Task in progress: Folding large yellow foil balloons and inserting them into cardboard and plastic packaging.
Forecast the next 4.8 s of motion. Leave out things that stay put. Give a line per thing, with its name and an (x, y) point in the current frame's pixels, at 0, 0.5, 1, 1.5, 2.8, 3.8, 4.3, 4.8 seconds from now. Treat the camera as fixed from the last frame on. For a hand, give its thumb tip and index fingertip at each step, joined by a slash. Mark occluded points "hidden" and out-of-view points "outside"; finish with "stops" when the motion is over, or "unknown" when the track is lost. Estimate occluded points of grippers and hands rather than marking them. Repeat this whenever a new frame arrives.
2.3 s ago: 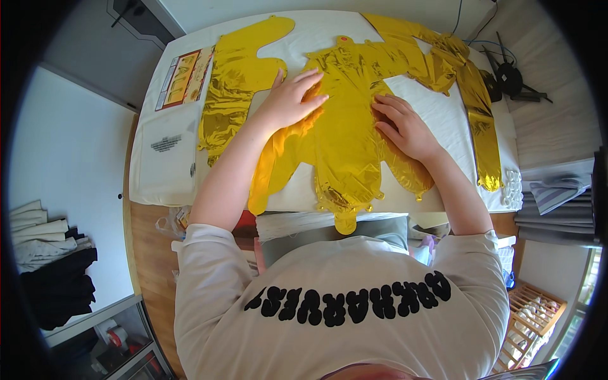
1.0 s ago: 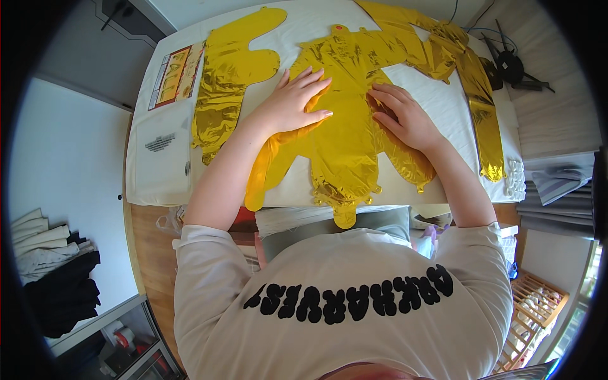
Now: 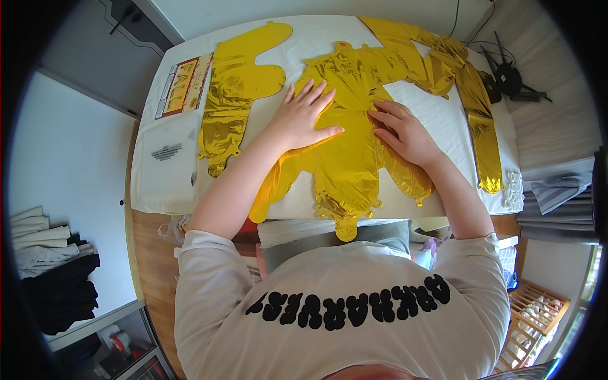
right hand: (381, 131)/(373, 112) (381, 132)/(375, 111) (381, 132)/(375, 112) (388, 116)/(380, 103) (347, 40)/(346, 41) (347, 59)/(348, 55) (343, 63)/(347, 51) (339, 61)/(349, 42)

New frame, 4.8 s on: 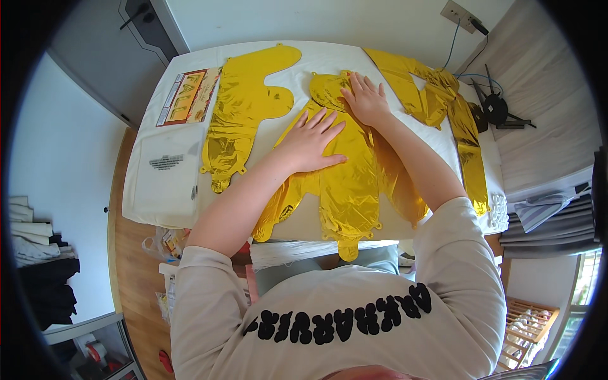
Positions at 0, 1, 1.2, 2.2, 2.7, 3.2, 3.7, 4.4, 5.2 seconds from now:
right hand: (343, 90)/(353, 72) (406, 177)/(415, 171) (409, 167)/(407, 165) (369, 149)/(365, 132) (359, 141)/(355, 125) (342, 155)/(345, 129) (331, 222)/(328, 212) (362, 145)/(358, 134) (347, 165)/(358, 134)

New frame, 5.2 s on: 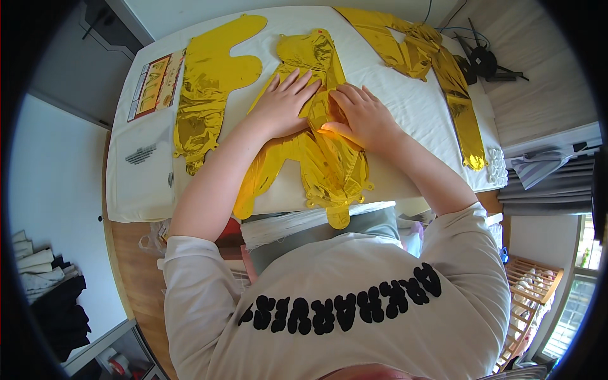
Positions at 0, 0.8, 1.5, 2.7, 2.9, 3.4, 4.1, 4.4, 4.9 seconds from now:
large gold foil balloon: (317, 120) (317, 120) (318, 120) (309, 120) (307, 121) (303, 117) stops
right hand: (326, 126)/(335, 92) (333, 107)/(330, 93) (325, 113)/(328, 90) (316, 117)/(324, 85) (316, 118)/(324, 86) (312, 118)/(321, 85) (312, 118)/(320, 85) (312, 117)/(321, 85) (314, 114)/(323, 81)

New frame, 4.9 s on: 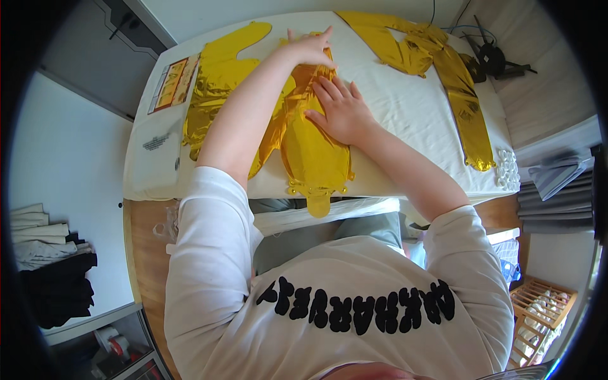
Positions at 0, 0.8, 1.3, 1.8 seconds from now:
left hand: (336, 68)/(330, 30) (330, 160)/(339, 146) (334, 166)/(342, 147) (332, 170)/(342, 147)

